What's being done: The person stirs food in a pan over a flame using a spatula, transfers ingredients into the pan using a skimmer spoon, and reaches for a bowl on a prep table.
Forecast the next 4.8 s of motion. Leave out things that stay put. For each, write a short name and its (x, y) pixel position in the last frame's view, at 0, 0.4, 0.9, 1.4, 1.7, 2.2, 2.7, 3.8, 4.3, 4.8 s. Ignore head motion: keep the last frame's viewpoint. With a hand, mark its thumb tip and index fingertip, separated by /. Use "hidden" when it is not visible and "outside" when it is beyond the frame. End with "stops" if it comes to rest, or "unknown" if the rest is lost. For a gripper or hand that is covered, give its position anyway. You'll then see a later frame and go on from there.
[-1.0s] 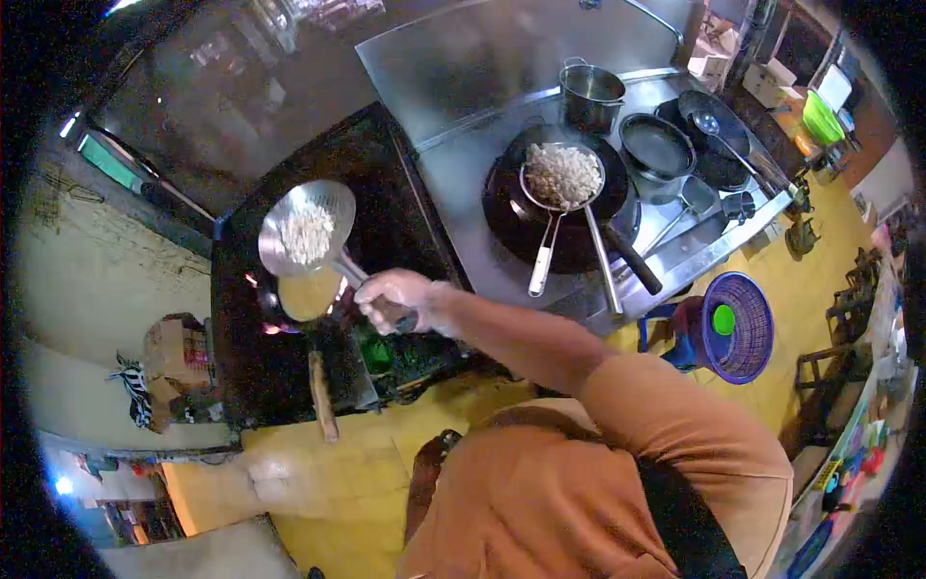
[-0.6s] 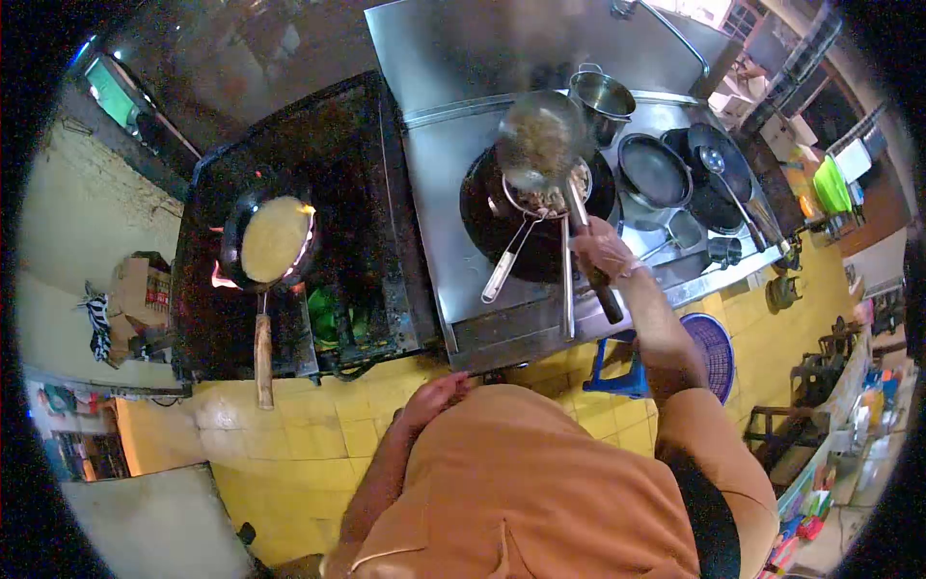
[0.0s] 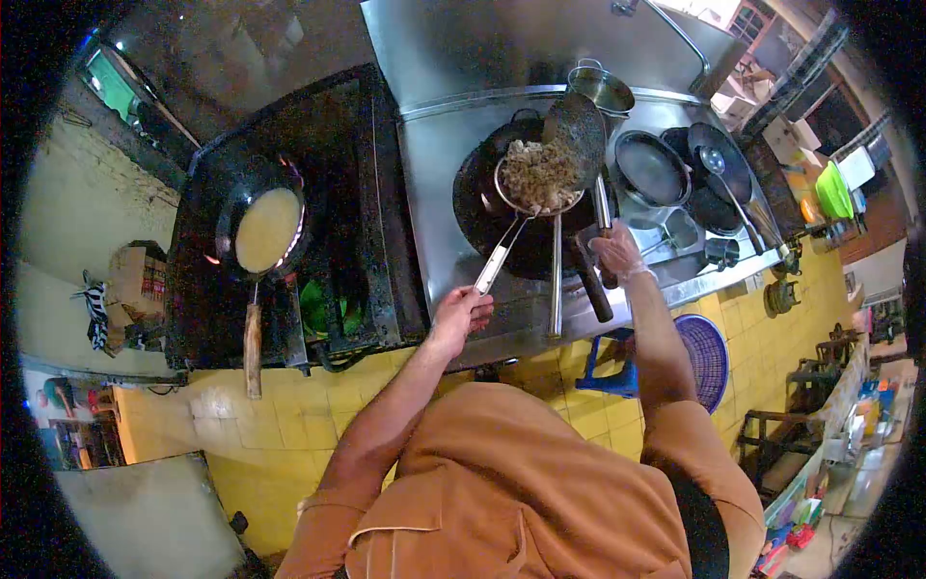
perforated metal skimmer spoon: (579, 149) (569, 138) (573, 120) (246, 190) (229, 213) (214, 269) (197, 265) (201, 247) (181, 234) (221, 236)
left hand: (473, 288)/(477, 290) (474, 290)/(478, 290) (410, 379)/(420, 369) (347, 474)/(348, 477) (316, 487)/(322, 485) (299, 494)/(303, 494) (306, 496)/(311, 492) (315, 485)/(314, 484) (305, 475)/(309, 476) (348, 472)/(348, 477)
right hand: (591, 243)/(599, 236) (584, 241)/(601, 230) (581, 226)/(596, 215) (309, 257)/(319, 236) (271, 265)/(279, 254) (240, 310)/(242, 314) (221, 301)/(224, 304) (225, 307)/(229, 311) (214, 283)/(218, 292) (247, 300)/(255, 305)

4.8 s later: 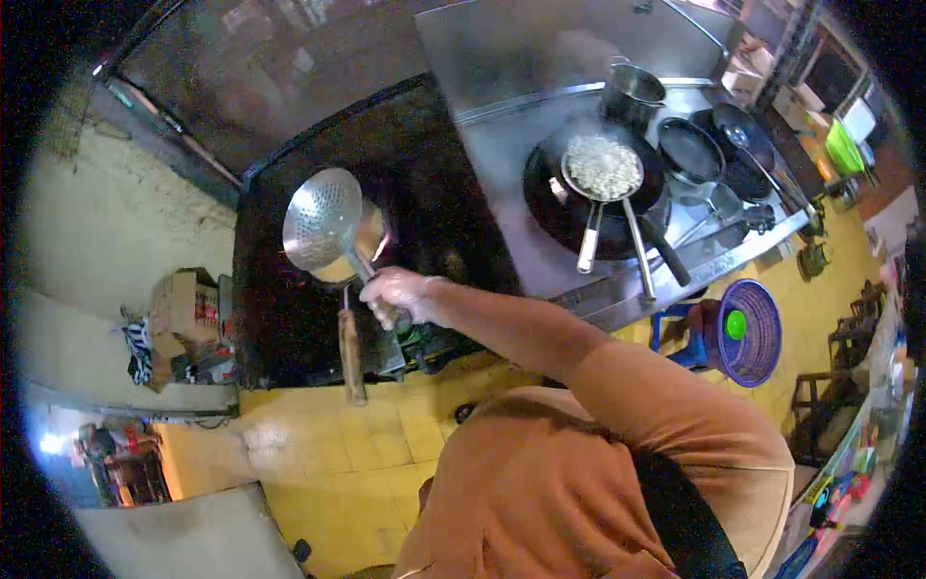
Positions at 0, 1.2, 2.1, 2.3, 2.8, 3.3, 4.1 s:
perforated metal skimmer spoon: (328, 227) (650, 132) hidden hidden hidden hidden hidden
left hand: (443, 478)/(443, 483) (453, 438)/(456, 439) (451, 448)/(452, 444) (452, 436)/(453, 433) (461, 419)/(463, 416) (557, 481)/(555, 479) (554, 555)/(554, 555)
right hand: (362, 293)/(372, 297) (669, 207)/(679, 197) (668, 225)/(678, 224) (707, 248)/(706, 252) (599, 548)/(597, 548) outside outside

